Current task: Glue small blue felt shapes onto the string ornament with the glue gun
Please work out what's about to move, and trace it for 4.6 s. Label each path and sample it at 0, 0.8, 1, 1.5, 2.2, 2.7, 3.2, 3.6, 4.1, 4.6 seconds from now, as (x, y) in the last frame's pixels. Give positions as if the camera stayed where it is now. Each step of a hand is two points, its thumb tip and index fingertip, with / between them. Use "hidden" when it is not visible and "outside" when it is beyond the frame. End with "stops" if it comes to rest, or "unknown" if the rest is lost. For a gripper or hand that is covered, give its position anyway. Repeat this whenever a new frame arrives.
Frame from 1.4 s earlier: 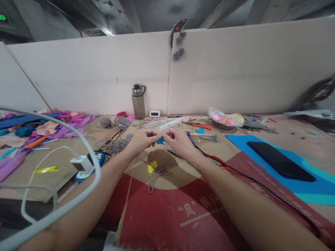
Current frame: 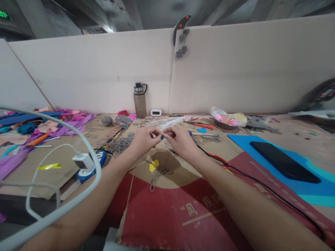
string ornament with blue felt flower: (162, 137) (162, 134) (160, 133) (150, 123) stops
blue hot glue gun: (192, 137) (192, 137) (192, 137) (192, 137) (183, 133) (180, 115) (171, 120) stops
left hand: (161, 137)/(162, 139) (162, 134)/(163, 133) (160, 131)/(161, 132) (148, 120)/(146, 121) (150, 121)/(149, 123) stops
right hand: (165, 135)/(164, 134) (165, 134)/(164, 137) (163, 136)/(161, 139) (160, 137)/(163, 144) (185, 137)/(186, 139) (175, 125)/(175, 121) (168, 131)/(166, 125) (168, 132)/(165, 125) (168, 132)/(165, 123) (168, 132)/(165, 121)

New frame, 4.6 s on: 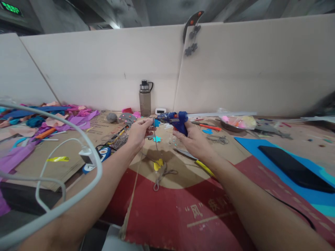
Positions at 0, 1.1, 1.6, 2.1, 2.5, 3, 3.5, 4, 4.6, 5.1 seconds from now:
string ornament with blue felt flower: (156, 123) (156, 123) (155, 122) (153, 121) (153, 122) (159, 124) (166, 128) (167, 128) stops
blue hot glue gun: (177, 120) (177, 121) (179, 119) (176, 122) (186, 118) (187, 133) (204, 140) stops
left hand: (155, 119)/(154, 121) (155, 120)/(154, 121) (153, 119)/(152, 121) (152, 119)/(151, 120) (151, 119)/(150, 121) (158, 121)/(157, 124) (163, 128)/(165, 127) (166, 127)/(165, 126) (166, 126)/(165, 128) (167, 127)/(167, 129)
right hand: (174, 131)/(172, 120) (174, 131)/(172, 119) (174, 130)/(173, 121) (175, 132)/(173, 125) (183, 126)/(184, 127) (189, 135)/(194, 135) (165, 133)/(171, 129) (171, 129)/(172, 130) (171, 128)/(171, 133) (171, 129)/(173, 134)

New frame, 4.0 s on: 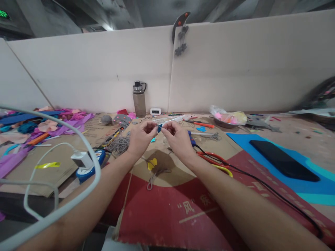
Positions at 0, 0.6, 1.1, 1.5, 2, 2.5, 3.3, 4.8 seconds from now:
string ornament with blue felt flower: (159, 128) (159, 129) (160, 130) (161, 131) (165, 132) (164, 132) (163, 134) (148, 123)
left hand: (158, 128)/(157, 126) (157, 127)/(157, 128) (159, 128)/(159, 129) (160, 129)/(160, 130) (157, 125)/(161, 128) (159, 124)/(159, 132) (153, 130)/(154, 131) (147, 120)/(145, 123)
right hand: (163, 129)/(163, 130) (162, 128)/(162, 133) (163, 129)/(165, 134) (163, 128)/(165, 127) (166, 128)/(167, 130) (164, 129)/(166, 132) (163, 130)/(166, 133) (159, 136)/(159, 142)

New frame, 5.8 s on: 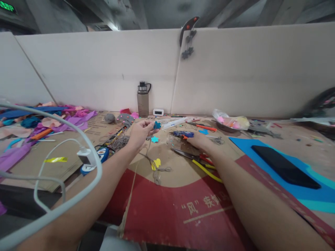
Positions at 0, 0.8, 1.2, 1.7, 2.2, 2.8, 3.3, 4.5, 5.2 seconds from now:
blue hot glue gun: (184, 135) (178, 120) (173, 122) (173, 122) (173, 123) (174, 123) (174, 123) (175, 122) (182, 130)
right hand: (185, 138)/(189, 140) (174, 130)/(172, 122) (173, 133)/(170, 125) (173, 133)/(171, 126) (173, 132)/(172, 126) (173, 131)/(172, 125) (174, 131)/(172, 122) (174, 132)/(172, 120) (179, 136)/(181, 136)

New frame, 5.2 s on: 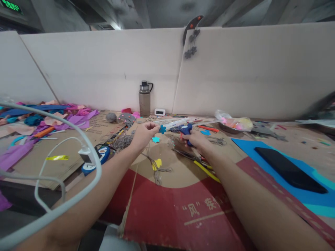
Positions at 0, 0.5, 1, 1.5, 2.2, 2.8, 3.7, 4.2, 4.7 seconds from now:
string ornament with blue felt flower: (162, 129) (165, 128) (165, 130) (168, 132) (168, 134) (169, 136) (168, 137) (172, 133) (173, 133)
left hand: (162, 126)/(160, 129) (161, 127)/(160, 128) (165, 128)/(162, 130) (170, 130)/(165, 132) (169, 133)/(167, 134) (172, 132)/(171, 133) (171, 134)/(170, 135) (166, 133)/(165, 132) (155, 126)/(154, 137)
right hand: (181, 136)/(183, 136) (173, 129)/(178, 126) (169, 131)/(171, 130) (172, 128)/(172, 131) (171, 130)/(170, 132) (171, 131)/(171, 133) (171, 132)/(172, 135) (178, 130)/(178, 133) (178, 131)/(177, 134)

